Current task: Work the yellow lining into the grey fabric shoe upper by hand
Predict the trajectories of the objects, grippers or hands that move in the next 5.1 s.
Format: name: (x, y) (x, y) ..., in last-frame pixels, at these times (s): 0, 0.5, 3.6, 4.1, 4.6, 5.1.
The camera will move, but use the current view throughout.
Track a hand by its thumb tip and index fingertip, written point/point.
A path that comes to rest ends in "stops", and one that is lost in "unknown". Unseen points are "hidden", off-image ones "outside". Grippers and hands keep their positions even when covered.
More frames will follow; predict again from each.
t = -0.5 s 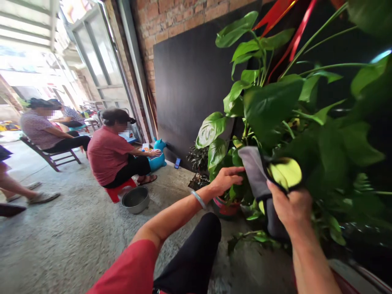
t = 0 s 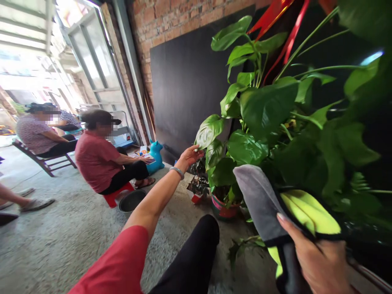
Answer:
grey and yellow cloth: (283, 220) (239, 172) (331, 220) (328, 210) (324, 198) (320, 184)
left hand: (199, 144)/(199, 144) (221, 165)/(219, 163) (274, 184)/(281, 172) (279, 190)/(283, 175) (244, 169)/(247, 161) (230, 168)/(234, 155)
right hand: (281, 212)/(286, 197) (243, 172)/(243, 168) (325, 203)/(331, 214) unknown

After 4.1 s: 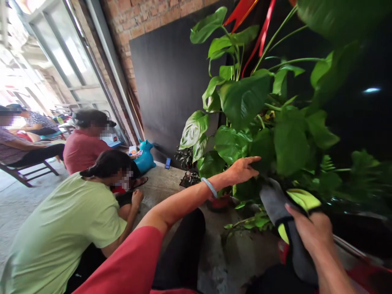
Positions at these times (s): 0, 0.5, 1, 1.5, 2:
grey and yellow cloth: (298, 189) (294, 179) (289, 167) (262, 157) (254, 173)
left hand: (259, 176)/(262, 162) (228, 160)/(231, 153) (215, 160)/(218, 147) (229, 184)/(235, 170) (228, 187)/(235, 175)

